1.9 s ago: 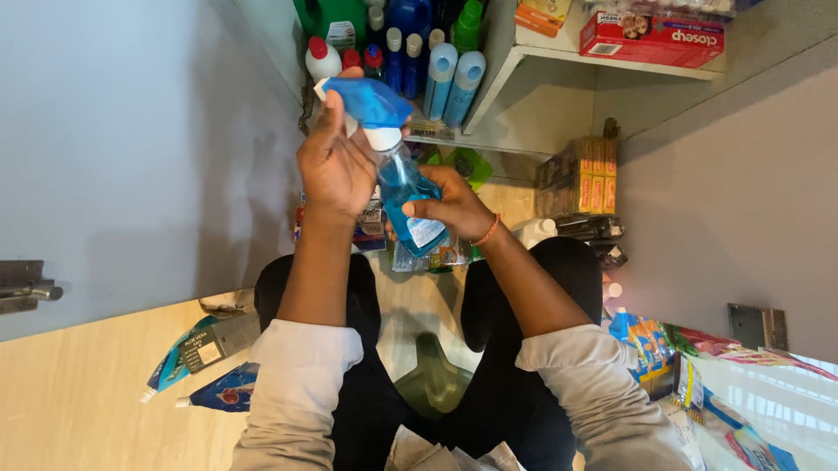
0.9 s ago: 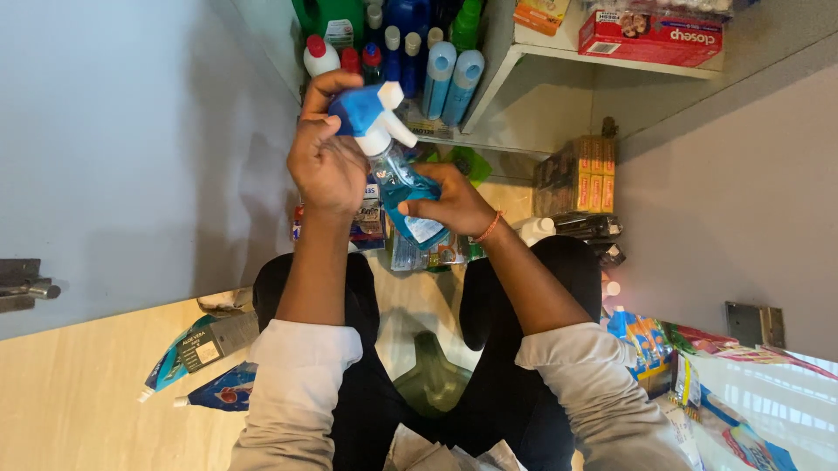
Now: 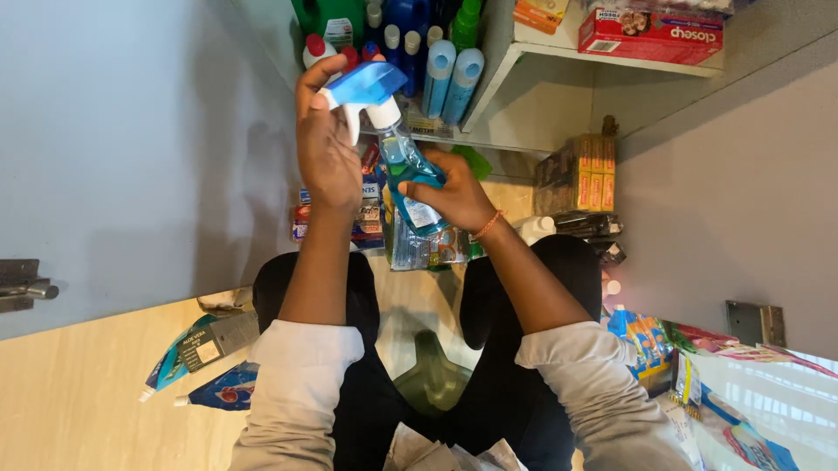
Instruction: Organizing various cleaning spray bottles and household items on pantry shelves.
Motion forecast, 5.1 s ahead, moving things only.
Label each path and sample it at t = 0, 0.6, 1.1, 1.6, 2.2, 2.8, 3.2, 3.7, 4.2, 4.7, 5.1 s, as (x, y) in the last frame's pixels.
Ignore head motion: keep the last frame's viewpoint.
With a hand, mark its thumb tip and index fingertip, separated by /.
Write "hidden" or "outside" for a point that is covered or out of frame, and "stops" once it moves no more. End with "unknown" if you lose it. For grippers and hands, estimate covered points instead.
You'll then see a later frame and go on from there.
blue trigger spray bottle: (401, 157) (396, 160) (394, 150) (388, 170) (389, 170) (391, 164) (404, 158) (382, 149) (409, 135) (393, 129) (394, 130)
left hand: (319, 96)/(337, 59) (307, 90)/(325, 64) (403, 120)/(376, 79) (409, 136)/(402, 106) (410, 140)/(403, 125) (413, 126)/(404, 84) (402, 107)/(404, 97) (349, 109)/(386, 87) (381, 107)/(405, 85) (382, 110)/(386, 81) (385, 108)/(389, 81)
right hand: (403, 189)/(405, 176) (399, 196)/(397, 177) (394, 194)/(398, 175) (394, 213)/(390, 193) (390, 214)/(392, 197) (390, 202)/(396, 187) (410, 179)/(390, 170) (415, 200)/(389, 166) (392, 202)/(412, 134) (400, 196)/(398, 143) (401, 194)/(397, 147)

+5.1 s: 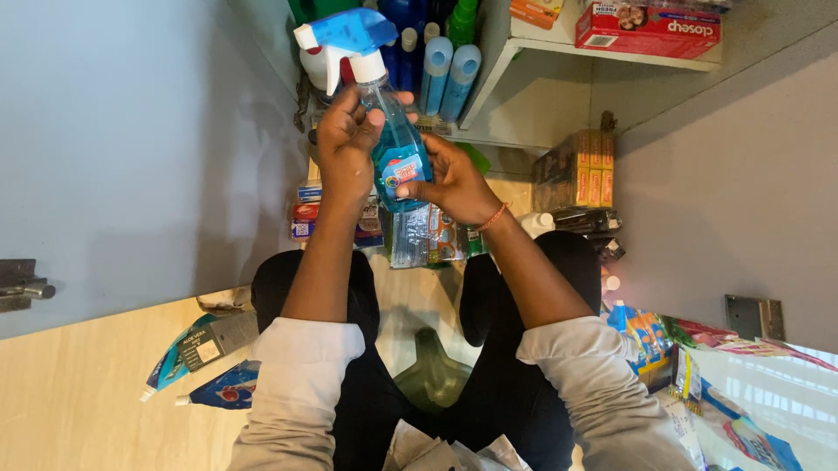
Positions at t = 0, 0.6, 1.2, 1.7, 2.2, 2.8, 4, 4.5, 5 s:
blue trigger spray bottle: (390, 128) (391, 130) (412, 98) (424, 103) (463, 158) (439, 106) (438, 119) (424, 99) (404, 86)
left hand: (381, 106)/(385, 79) (382, 105)/(390, 79) (411, 128)/(396, 91) (434, 158)/(410, 106) (452, 214)/(442, 151) (439, 175)/(410, 119) (437, 175)/(426, 107) (418, 111)/(415, 75) (392, 85)/(400, 73)
right hand: (398, 193)/(394, 146) (419, 166)/(398, 141) (427, 151)/(427, 121) (469, 134)/(458, 93) (481, 113)/(477, 94) (449, 127)/(463, 84) (455, 121)/(462, 86) (416, 89)/(423, 61) (399, 95)/(400, 70)

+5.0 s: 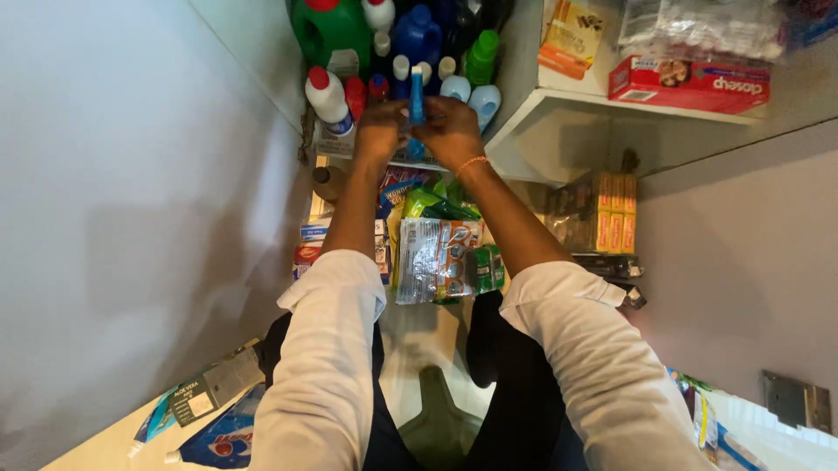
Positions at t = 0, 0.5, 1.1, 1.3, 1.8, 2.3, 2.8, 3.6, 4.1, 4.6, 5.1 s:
blue trigger spray bottle: (416, 118) (422, 126) (425, 133) (423, 133) (424, 136) (422, 105) stops
blue trigger spray bottle: hidden hidden hidden hidden hidden hidden hidden (600, 357) (609, 371) (743, 439) (571, 310)
left hand: (404, 116)/(413, 104) (419, 130)/(420, 110) (425, 137)/(425, 116) (423, 137)/(424, 110) (428, 142)/(421, 117) (417, 124)/(409, 102) (543, 195)/(550, 175) (625, 375)/(628, 366) (626, 365)/(633, 359) (787, 448)/(794, 418) (525, 238)/(540, 209)
right hand: (413, 129)/(415, 105) (419, 122)/(416, 113) (420, 132)/(423, 127) (424, 128)/(425, 123) (429, 140)/(432, 126) (443, 130)/(447, 121) (594, 212)/(593, 197) (595, 361)/(618, 359) (615, 376)/(622, 377) (809, 456)/(783, 407) (551, 257)/(564, 208)

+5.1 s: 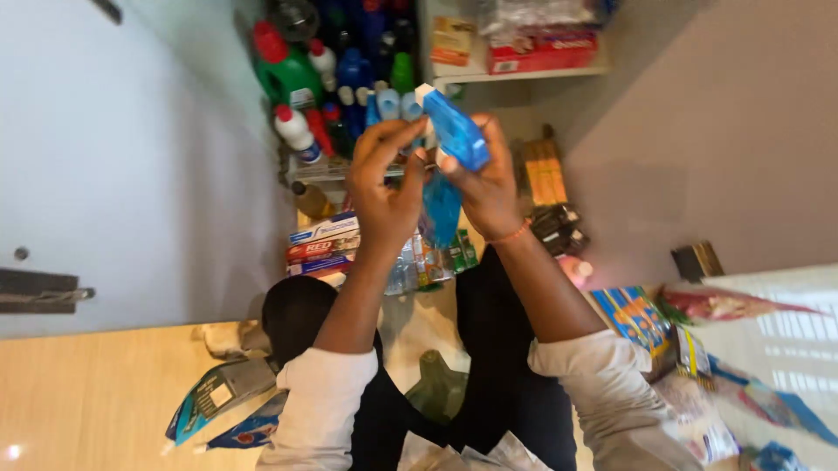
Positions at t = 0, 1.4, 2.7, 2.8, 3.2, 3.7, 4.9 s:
blue trigger spray bottle: (445, 177) (361, 170) (359, 181) (359, 181) (363, 150) (372, 145) (365, 158)
left hand: (421, 150)/(422, 122) (332, 137)/(327, 122) (339, 140)/(363, 150) (347, 142)/(360, 147) (372, 149)/(356, 114) (350, 144)/(335, 114) (337, 142)/(317, 118)
right hand: (446, 161)/(457, 130) (360, 214)/(344, 183) (355, 223)/(347, 207) (356, 221)/(352, 204) (360, 191)/(365, 172) (359, 183)/(362, 170) (354, 200)/(349, 182)

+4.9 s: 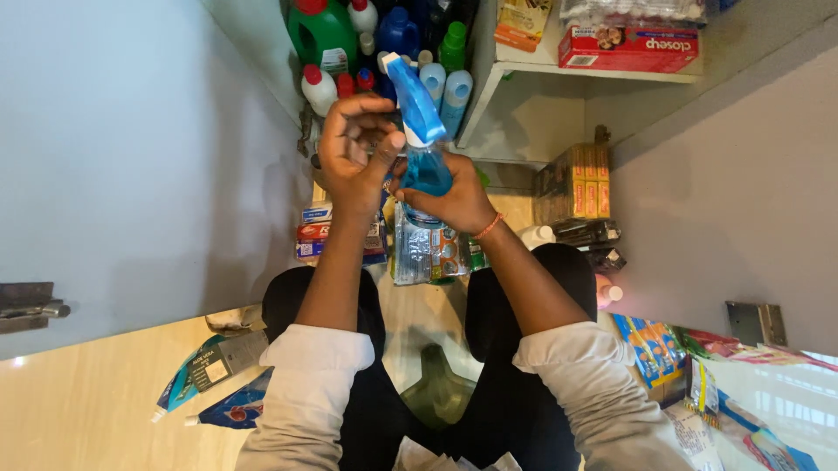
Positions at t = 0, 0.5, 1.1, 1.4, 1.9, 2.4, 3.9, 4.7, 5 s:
blue trigger spray bottle: (423, 154) (416, 160) (414, 154) (418, 151) (387, 169) (386, 169) (403, 179) (423, 154) (416, 164)
left hand: (401, 136)/(380, 105) (426, 147)/(407, 120) (409, 134)/(410, 115) (407, 130)/(419, 109) (401, 120)/(388, 118) (410, 141)/(404, 148) (417, 169)/(417, 100) (392, 133)/(387, 115) (408, 146)/(392, 108)
right hand: (402, 196)/(398, 175) (400, 200)/(401, 181) (398, 192)/(404, 179) (401, 185)/(410, 171) (386, 202)/(396, 159) (388, 208)/(393, 193) (393, 223)/(391, 202) (402, 184)/(407, 169) (396, 198)/(397, 181)

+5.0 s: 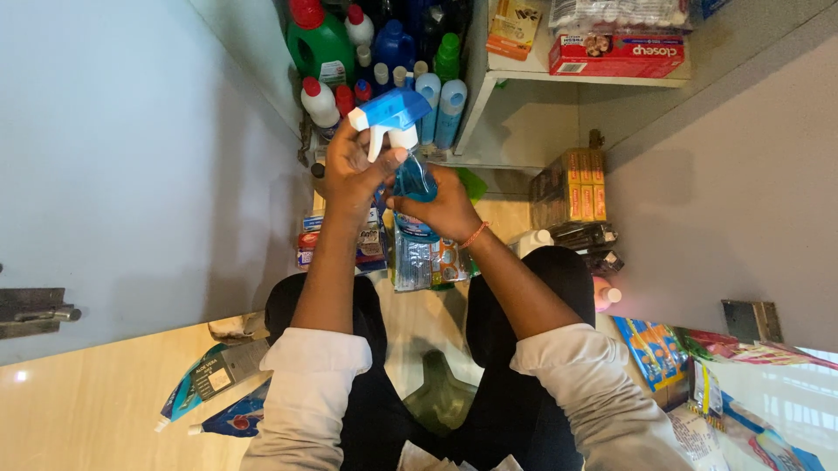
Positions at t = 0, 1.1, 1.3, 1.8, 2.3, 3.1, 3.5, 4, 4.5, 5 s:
blue trigger spray bottle: (410, 170) (400, 179) (396, 173) (406, 167) (405, 161) (388, 185) (393, 182) (395, 172) (389, 178) (383, 187)
left hand: (401, 153)/(385, 117) (395, 139)/(388, 125) (393, 135)/(376, 123) (398, 144)/(388, 125) (389, 133)/(359, 98) (400, 142)/(370, 102) (401, 136)/(348, 103) (403, 136)/(338, 101) (405, 145)/(400, 138) (398, 170)/(395, 176)
right hand: (392, 204)/(392, 187) (393, 207)/(388, 183) (384, 222)/(400, 160) (405, 200)/(396, 183) (395, 194)/(394, 165) (390, 212)/(382, 193) (392, 209)/(384, 192) (391, 205)/(389, 187) (383, 212)/(389, 188) (383, 232)/(398, 200)

